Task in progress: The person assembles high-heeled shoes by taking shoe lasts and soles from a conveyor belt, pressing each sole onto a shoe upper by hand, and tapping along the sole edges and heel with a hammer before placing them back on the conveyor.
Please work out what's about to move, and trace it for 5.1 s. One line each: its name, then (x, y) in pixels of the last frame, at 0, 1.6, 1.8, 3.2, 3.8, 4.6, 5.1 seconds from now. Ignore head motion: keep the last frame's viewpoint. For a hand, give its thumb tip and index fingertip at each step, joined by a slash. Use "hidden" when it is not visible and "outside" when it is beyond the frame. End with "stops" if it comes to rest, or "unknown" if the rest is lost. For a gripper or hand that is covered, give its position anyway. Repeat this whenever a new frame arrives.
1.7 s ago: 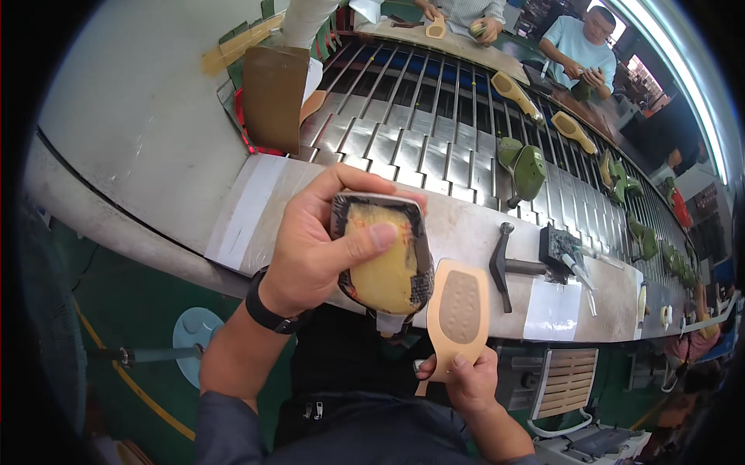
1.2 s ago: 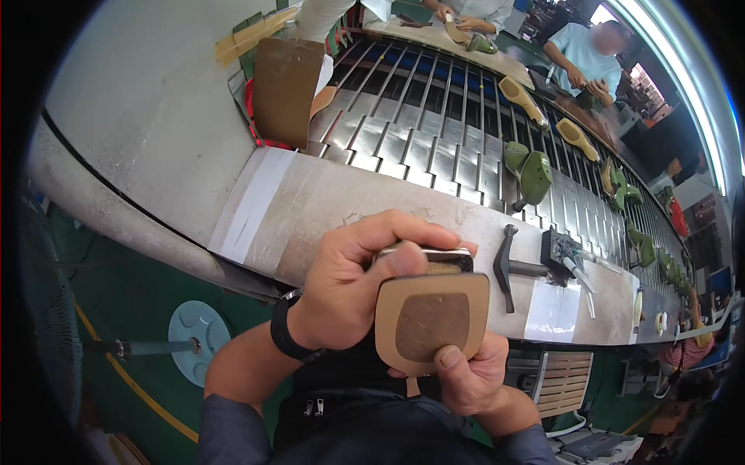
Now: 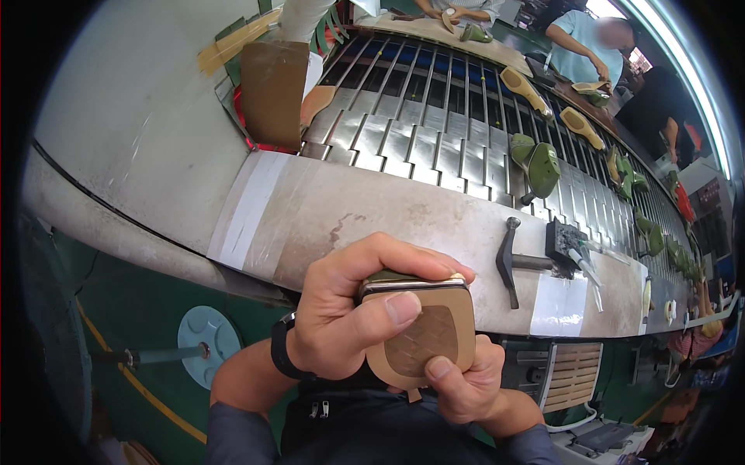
green shoe last with metallic sandal upper: (410, 282) (404, 268) (370, 301) (316, 277) (335, 290) (361, 305) (349, 300)
tan sole with metallic high heel: (421, 337) (426, 325) (394, 350) (285, 311) (376, 301) (379, 331) (367, 329)
left hand: (422, 322)/(436, 253) (391, 293)/(424, 231) (346, 322)/(368, 287) (238, 222)/(233, 216) (357, 218)/(399, 165) (343, 233)/(401, 248) (303, 247)/(388, 250)
right hand: (423, 353)/(400, 357) (449, 330)/(414, 339) (404, 372)/(387, 377) (326, 335)/(336, 336) (376, 296)/(391, 207) (389, 311)/(390, 275) (379, 308)/(378, 289)

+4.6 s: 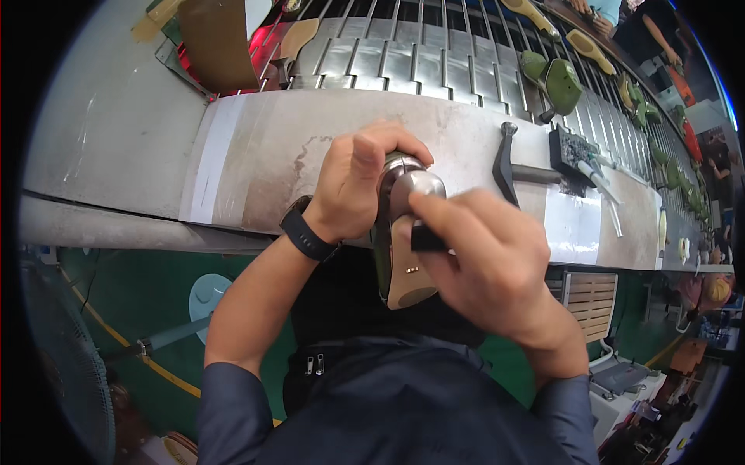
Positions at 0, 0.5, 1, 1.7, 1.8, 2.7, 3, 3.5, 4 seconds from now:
green shoe last with metallic sandal upper: (387, 227) (372, 223) (365, 201) (385, 212) (385, 214) (388, 211) (390, 211) (380, 208) (367, 212)
tan sole with metallic high heel: (411, 256) (397, 254) (390, 248) (414, 216) (414, 217) (417, 212) (420, 211) (409, 206) (397, 212)
left hand: (361, 138)/(423, 160) (311, 162)/(407, 165) (304, 165)/(403, 168) (421, 89)/(431, 116) (419, 92)/(427, 119) (419, 79)/(423, 107) (422, 80)/(424, 108) (408, 82)/(417, 108) (377, 95)/(384, 104)
right hand: (418, 231)/(419, 187) (407, 229)/(406, 204) (403, 226)/(396, 198) (410, 147)/(426, 123) (419, 152)/(439, 140) (407, 180)/(433, 197) (404, 174)/(434, 189) (392, 216)/(411, 159) (366, 166)/(387, 143)

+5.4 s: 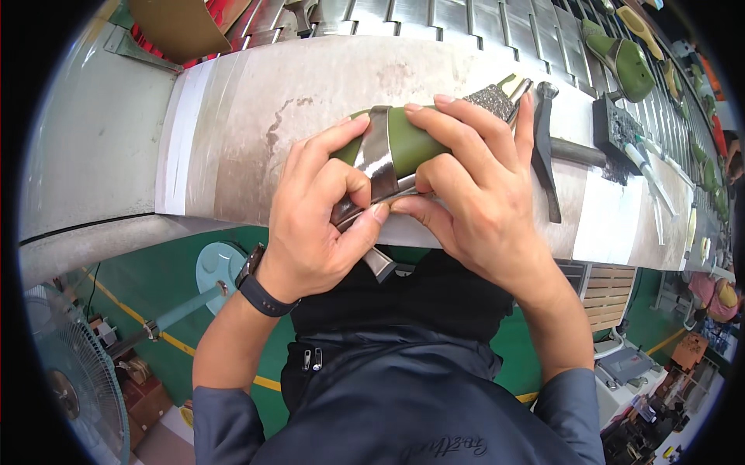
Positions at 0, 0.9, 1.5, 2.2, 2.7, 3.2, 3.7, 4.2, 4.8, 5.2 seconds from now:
green shoe last with metallic sandal upper: (402, 145) (433, 140) (438, 136) (445, 143) (430, 142) (425, 139) (400, 142) (412, 142) (397, 143) (345, 55)
tan sole with metallic high heel: (396, 203) (431, 183) (465, 152) (472, 146) (472, 142) (467, 142) (423, 182) (418, 180) (414, 184) (419, 36)
black cobbler's hammer: (547, 148) (547, 148) (546, 158) (603, 111) (591, 65) (536, 212) (504, 237) (446, 271) (415, 273) (576, 190)
left hand: (370, 203)/(357, 194) (419, 189)/(426, 95) (455, 184)/(459, 63) (445, 190)/(474, 66) (446, 194)/(468, 68) (442, 195)/(466, 67) (411, 166)/(412, 74) (413, 160)/(409, 108) (409, 142)/(402, 97) (444, 76)/outside
right hand: (406, 198)/(440, 184) (458, 174)/(445, 96) (561, 165)/(542, 125) (531, 108)/(531, 84) (535, 69)/(532, 56) (481, 203)/(501, 157) (462, 212)/(488, 172) (406, 252)/(412, 217) (380, 249)/(380, 215) (542, 169)/(534, 156)

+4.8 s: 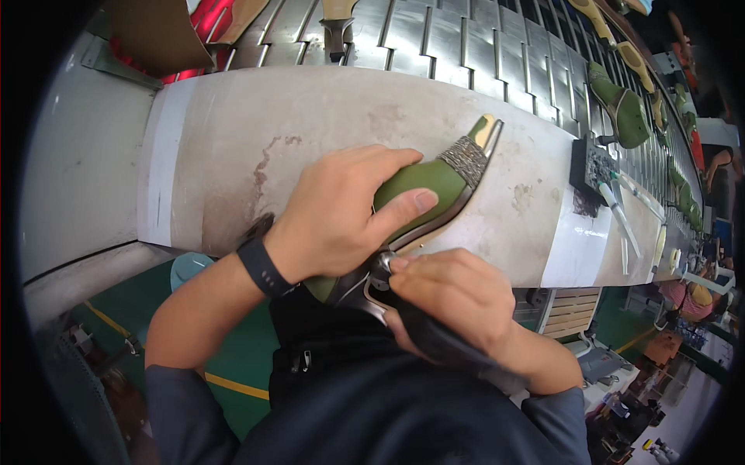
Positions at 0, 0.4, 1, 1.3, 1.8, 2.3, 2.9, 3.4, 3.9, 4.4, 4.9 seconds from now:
green shoe last with metallic sandal upper: (410, 198) (374, 109) (390, 210) (383, 233) (340, 186) (330, 195) (327, 190) (330, 191) (336, 206) (350, 217) (356, 219)
tan sole with metallic high heel: (425, 239) (479, 135) (538, 324) (503, 395) (399, 226) (388, 222) (383, 222) (390, 225) (386, 215) (395, 209) (406, 232)
black cobbler's hammer: (436, 329) (563, 241) hidden hidden (501, 317) (500, 301) (467, 374) (452, 416) (468, 297) (413, 134) (394, 88)
left hand: (424, 200)/(415, 148) (495, 183)/(444, 26) (533, 321)/(622, 221) (520, 361)/(608, 308) (418, 297)/(386, 265) (410, 288)/(376, 275) (374, 280)/(373, 273) (405, 289)/(374, 274) (378, 296)/(379, 290) (395, 313)/(393, 301) (399, 327)/(400, 307)
right hand: (395, 300)/(400, 274) (532, 215)/(524, 201) outside/(599, 451) outside/(643, 379) (467, 285)/(463, 265) (461, 281)/(452, 254) (426, 344)/(433, 312) (409, 397)/(407, 373) (438, 325)/(444, 278) (430, 219)/(421, 186) (408, 155)/(407, 143)

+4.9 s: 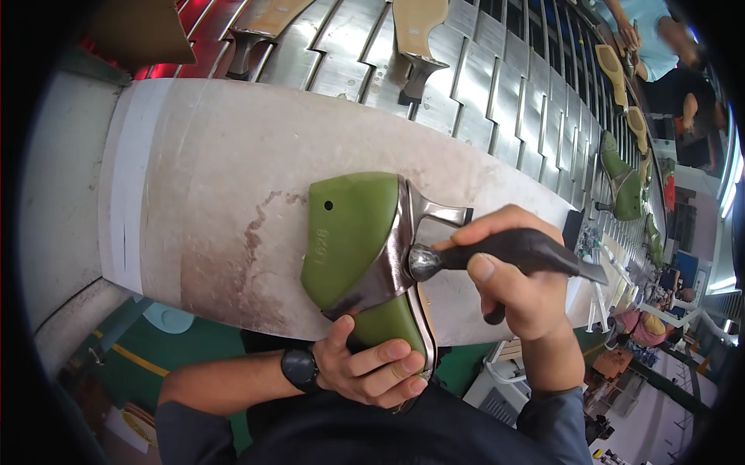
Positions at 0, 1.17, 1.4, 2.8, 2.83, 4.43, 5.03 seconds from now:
green shoe last with metallic sandal upper: (363, 265) (351, 250) (279, 259) (572, 118) stops
tan sole with metallic high heel: (424, 296) (403, 295) (303, 345) hidden hidden hidden hidden
black cobbler's hammer: (514, 251) (485, 271) (476, 293) stops
green shoe last with metallic sandal upper: outside outside outside outside outside (240, 203) (221, 208)
tan sole with metallic high heel: (417, 33) (417, 33) (417, 33) (431, 29) (443, 38) (436, 161) (415, 211)
left hand: (410, 380)/(421, 372) (385, 362)/(359, 361) (263, 424)/(222, 318) (337, 268)/(344, 235) (338, 236)/(346, 195) (209, 258)/(177, 235) (207, 260)/(176, 240)
right hand: (467, 261)/(460, 237) (498, 277)/(503, 248) (459, 342)/(469, 310) (420, 54)/(424, 58) (428, 66)/(433, 62) (441, 243)/(457, 192) (424, 274)/(416, 240)

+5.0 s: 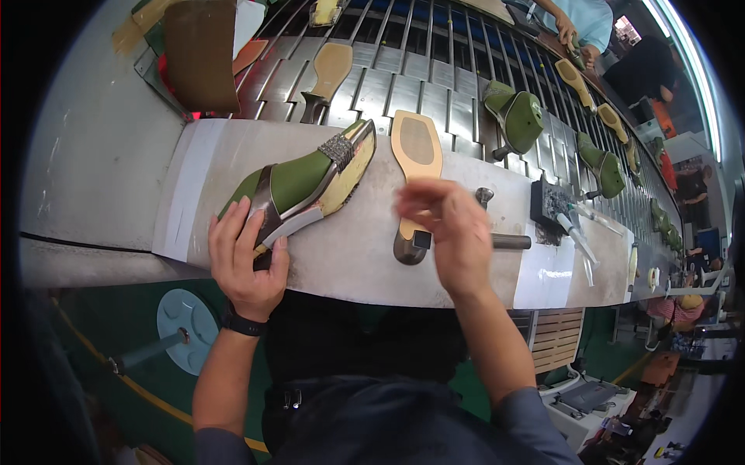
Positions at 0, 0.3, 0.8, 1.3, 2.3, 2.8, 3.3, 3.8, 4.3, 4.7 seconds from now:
green shoe last with metallic sandal upper: (297, 188) (292, 190) (309, 174) (306, 180) (350, 243) (330, 260) (318, 261) (306, 268) (404, 289) (452, 308)
tan sole with metallic high heel: (417, 169) (407, 168) (417, 174) (422, 175) (445, 381) (363, 332) (341, 347) (337, 365) (435, 300) (482, 311)
left hand: (274, 237)/(260, 207) (275, 239)/(259, 210) (318, 185)/(291, 141) (324, 167)/(306, 118) (364, 217)/(368, 121) outside/(357, 214) (332, 461)/(348, 230) (245, 395)/(347, 241) (305, 167)/(465, 175) (451, 255)/(492, 246)
right hand: (428, 202)/(422, 193) (401, 203)/(408, 241) (403, 210)/(418, 239) (415, 219)/(425, 218) (427, 369)/(406, 352) (374, 367)/(349, 369) (369, 368)/(339, 363) (366, 365)/(337, 369) (476, 310)/(423, 266) (526, 290)/(478, 251)

